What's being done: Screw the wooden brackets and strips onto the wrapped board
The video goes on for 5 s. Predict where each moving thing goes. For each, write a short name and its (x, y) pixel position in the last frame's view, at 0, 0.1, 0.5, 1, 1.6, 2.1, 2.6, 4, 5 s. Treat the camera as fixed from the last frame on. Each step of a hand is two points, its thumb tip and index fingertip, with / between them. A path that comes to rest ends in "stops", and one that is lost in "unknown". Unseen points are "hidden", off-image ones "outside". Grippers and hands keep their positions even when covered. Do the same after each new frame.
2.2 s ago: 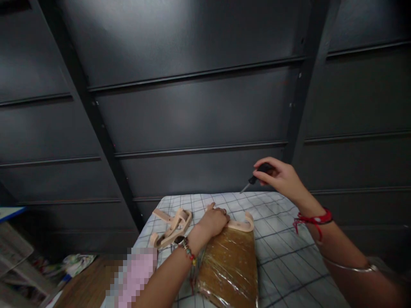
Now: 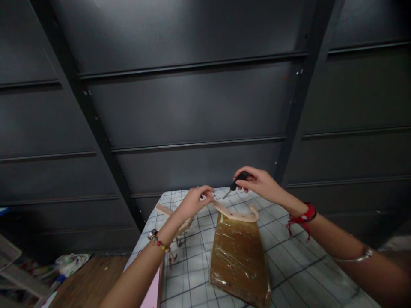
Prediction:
black-handled screwdriver: (235, 184) (240, 177) (248, 167) (252, 173) (257, 177) (254, 179) (259, 176) (284, 184) (254, 173)
small dark screw: (215, 197) (223, 191) (234, 183) (231, 183) (234, 187) (234, 191) hidden hidden (231, 185)
left hand: (212, 198)/(214, 196) (223, 192)/(224, 191) (234, 186)/(235, 186) (230, 183)/(233, 185) (233, 187)/(235, 191) (234, 192)/(237, 193) (234, 200)/(235, 200) (260, 207)/(262, 208) (231, 185)/(231, 186)
right hand: (236, 183)/(236, 179) (243, 174)/(243, 170) (250, 163)/(251, 160) (257, 169)/(259, 167) (263, 177)/(264, 174) (254, 176)/(258, 175) (259, 170)/(262, 172) (289, 177)/(284, 176) (257, 171)/(258, 168)

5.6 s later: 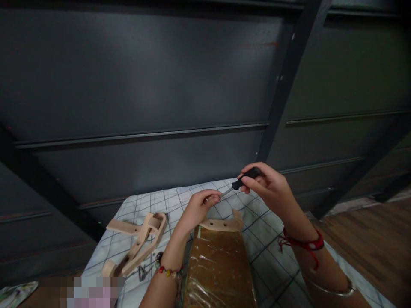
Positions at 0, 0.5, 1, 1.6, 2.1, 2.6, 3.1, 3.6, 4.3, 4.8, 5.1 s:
black-handled screwdriver: (239, 183) (234, 191) (231, 197) (230, 202) (230, 202) (230, 202) (227, 204) (231, 203) (226, 204) stops
small dark screw: (220, 197) (224, 207) (226, 216) (228, 221) (227, 221) (227, 221) hidden hidden (225, 223) stops
left hand: (220, 199)/(222, 196) (225, 213)/(223, 212) (224, 219)/(224, 219) (226, 224)/(225, 225) (224, 223)/(225, 224) (224, 223)/(224, 225) (224, 224)/(224, 226) (225, 224)/(224, 225) (220, 228)/(220, 226) (220, 228)/(221, 225) (222, 227)/(223, 220)
right hand: (240, 179)/(243, 175) (231, 188)/(233, 185) (227, 196)/(229, 193) (227, 201)/(230, 198) (227, 199)/(229, 198) (227, 200)/(230, 198) (225, 202)/(227, 201) (228, 201)/(230, 199) (220, 204)/(217, 197) (222, 203)/(221, 196) (223, 203)/(225, 200)

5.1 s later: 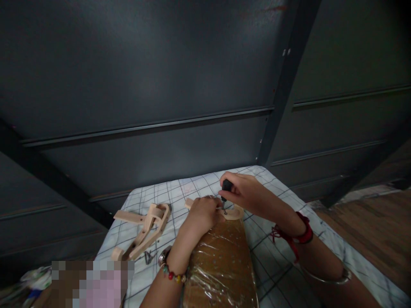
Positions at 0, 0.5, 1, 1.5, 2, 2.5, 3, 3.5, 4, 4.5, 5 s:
left hand: (223, 216)/(223, 210) (227, 213)/(225, 213) (226, 212)/(226, 213) (227, 213)/(229, 209) (227, 214)/(229, 206) (228, 214)/(230, 211) (223, 213)/(229, 212) (228, 213)/(230, 213) (229, 210)/(229, 210) (231, 213)/(229, 213) (228, 215)/(230, 214)
right hand: (221, 192)/(223, 190) (221, 192)/(216, 186) (221, 191)/(220, 186) (231, 197)/(213, 192) (223, 193)/(229, 199) (218, 197)/(220, 193) (218, 198)/(209, 194) (220, 194)/(211, 189) (213, 199)/(207, 190) (215, 194)/(212, 184) (219, 195)/(213, 185)

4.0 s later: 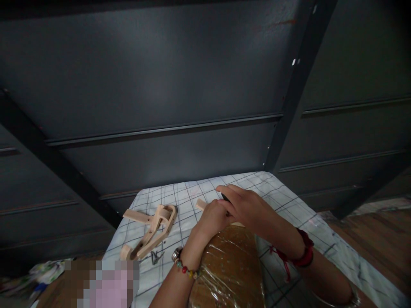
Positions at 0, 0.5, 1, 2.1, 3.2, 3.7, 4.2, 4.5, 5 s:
black-handled screwdriver: (227, 200) (232, 199) (234, 200) (240, 203) (246, 200) (242, 199) (235, 204) (232, 203) (237, 201)
left hand: (236, 214)/(236, 215) (238, 218)/(236, 217) (235, 219)/(237, 218) (233, 219)/(237, 217) (235, 218)/(240, 198) (229, 219)/(237, 212) (230, 215)/(235, 216) (231, 214)/(235, 213) (234, 216)/(235, 217)
right hand: (221, 202)/(216, 193) (224, 197)/(221, 187) (228, 198)/(222, 189) (229, 197)/(233, 202) (239, 188)/(239, 193) (232, 195)/(233, 194) (226, 204)/(226, 205) (229, 205)/(222, 203) (229, 197)/(231, 200)

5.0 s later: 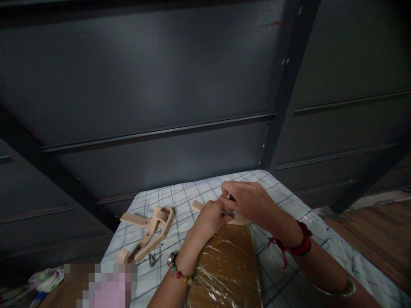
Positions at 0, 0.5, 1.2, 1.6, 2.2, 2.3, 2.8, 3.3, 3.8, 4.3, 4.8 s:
black-handled screwdriver: (231, 200) (225, 197) (226, 199) (225, 201) (221, 200) (221, 200) (222, 201) (222, 202) (221, 200) (225, 199) (234, 189)
curved wooden bracket: (232, 222) (232, 222) (232, 222) (232, 222) (232, 222) (227, 223) (222, 219) (223, 219) (222, 220) (223, 219) (229, 222)
left hand: (230, 216)/(230, 217) (231, 216)/(232, 214) (229, 216)/(231, 215) (228, 214)/(230, 213) (228, 215)/(231, 214) (228, 215)/(230, 214) (210, 213)/(216, 201) (210, 214)/(214, 207) (208, 213)/(216, 200) (209, 214)/(216, 196) (222, 218)/(231, 209)
right hand: (223, 197)/(225, 200) (218, 200)/(213, 192) (220, 198)/(216, 193) (219, 199)/(210, 191) (216, 199)/(208, 190) (219, 199)/(207, 190) (213, 200)/(207, 194) (216, 203)/(212, 196) (218, 201)/(208, 191) (219, 199)/(216, 195) (229, 187)/(228, 184)

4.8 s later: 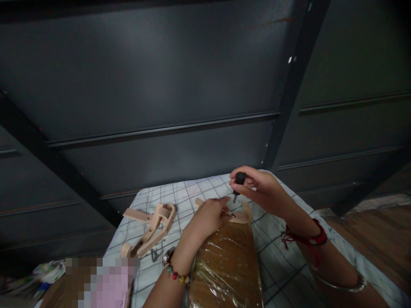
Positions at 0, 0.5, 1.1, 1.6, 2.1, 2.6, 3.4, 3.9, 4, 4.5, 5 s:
black-handled screwdriver: (238, 187) (245, 203) (246, 202) (245, 202) (242, 199) (229, 197) (221, 199) (220, 201) (219, 202) (224, 196) (228, 199)
curved wooden bracket: (231, 219) (232, 218) (232, 219) (230, 219) (230, 215) (217, 215) stops
left hand: (224, 215)/(233, 207) (228, 213)/(236, 217) (233, 213)/(237, 213) (234, 213)/(236, 215) (226, 217)/(229, 218) (224, 240)/(231, 216) (233, 244)/(232, 217) (234, 245)/(234, 217) (233, 246)/(233, 216) (230, 247)/(231, 216) (231, 247)/(229, 215)
right hand: (232, 184)/(231, 182) (241, 208)/(240, 209) (243, 212)/(240, 209) (243, 214)/(238, 208) (243, 209)/(236, 202) (227, 195)/(223, 194) (221, 201)/(212, 196) (217, 204)/(203, 192) (220, 204)/(203, 190) (217, 196)/(213, 192) (229, 197)/(216, 186)

